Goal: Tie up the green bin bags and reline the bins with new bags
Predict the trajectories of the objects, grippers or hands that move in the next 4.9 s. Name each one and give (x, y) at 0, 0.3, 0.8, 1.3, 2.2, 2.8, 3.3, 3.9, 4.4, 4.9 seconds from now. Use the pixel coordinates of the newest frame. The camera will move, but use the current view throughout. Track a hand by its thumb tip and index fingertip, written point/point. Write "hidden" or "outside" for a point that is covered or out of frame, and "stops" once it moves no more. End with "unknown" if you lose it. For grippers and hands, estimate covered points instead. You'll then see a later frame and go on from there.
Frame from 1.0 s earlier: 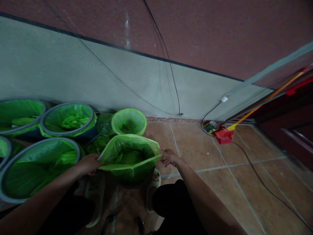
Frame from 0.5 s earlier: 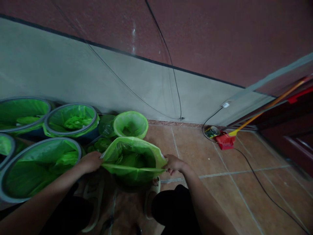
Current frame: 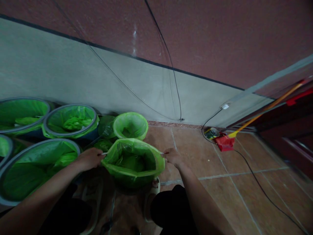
filled green drawstring bin bag: (134, 164) (132, 168) (129, 170) (129, 171) (132, 174) (130, 173) stops
left hand: (107, 155)/(101, 163) (122, 144)/(122, 149) (132, 144)/(133, 150) (132, 146)/(133, 149) (144, 161)/(140, 165) (139, 153)/(137, 160) (138, 156)/(140, 157) (136, 151)/(133, 162) (134, 158)/(137, 158) (134, 154)/(135, 154)
right hand: (162, 157)/(164, 160) (157, 142)/(158, 144) (126, 155)/(130, 145) (130, 143)/(132, 148) (141, 133)/(141, 133) (138, 146)/(138, 149) (134, 151)/(132, 154) (139, 152)/(137, 157) (143, 153)/(138, 155) (135, 156)/(129, 156)

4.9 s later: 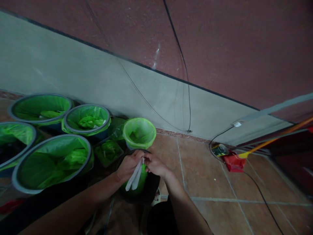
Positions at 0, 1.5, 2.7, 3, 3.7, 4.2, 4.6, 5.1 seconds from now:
left hand: (143, 161)/(144, 160) (144, 162)/(142, 166) (144, 158)/(139, 164) (143, 149)/(140, 157) (146, 150)/(143, 156) (144, 159)/(143, 158) stops
right hand: (143, 162)/(137, 162) (162, 156)/(159, 156) (144, 155)/(147, 159) (145, 154)/(148, 155) (143, 155)/(142, 159) (143, 162)/(145, 164) (143, 158)/(139, 159) (144, 158)/(143, 162)

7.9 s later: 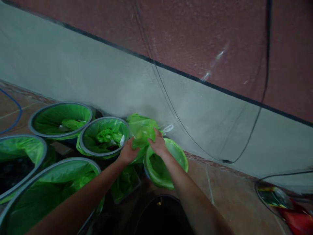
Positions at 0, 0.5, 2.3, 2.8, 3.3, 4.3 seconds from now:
filled green drawstring bin bag: (143, 133) (135, 135) (138, 134) stops
left hand: (139, 149)/(136, 139) (133, 172)/(132, 166) (120, 189)/(121, 177) (121, 189)/(124, 186) (138, 189)/(142, 192) (198, 213)/(185, 190)
right hand: (148, 139)/(152, 128) (130, 138)/(133, 133) unknown

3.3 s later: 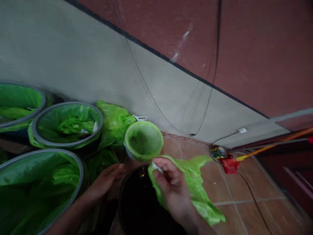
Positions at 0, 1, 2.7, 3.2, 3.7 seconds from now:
empty green bin bag: (192, 186) (183, 198) (183, 155) (172, 167) (159, 171)
left hand: (121, 165)/(125, 168) (166, 163)/(159, 153) (129, 151)/(130, 144) (120, 143)/(120, 137) (119, 138)/(102, 120)
right hand: (154, 170)/(153, 161) (182, 190)/(179, 181) (228, 190)/(218, 182) (220, 196)/(209, 189) (202, 195)/(198, 199)

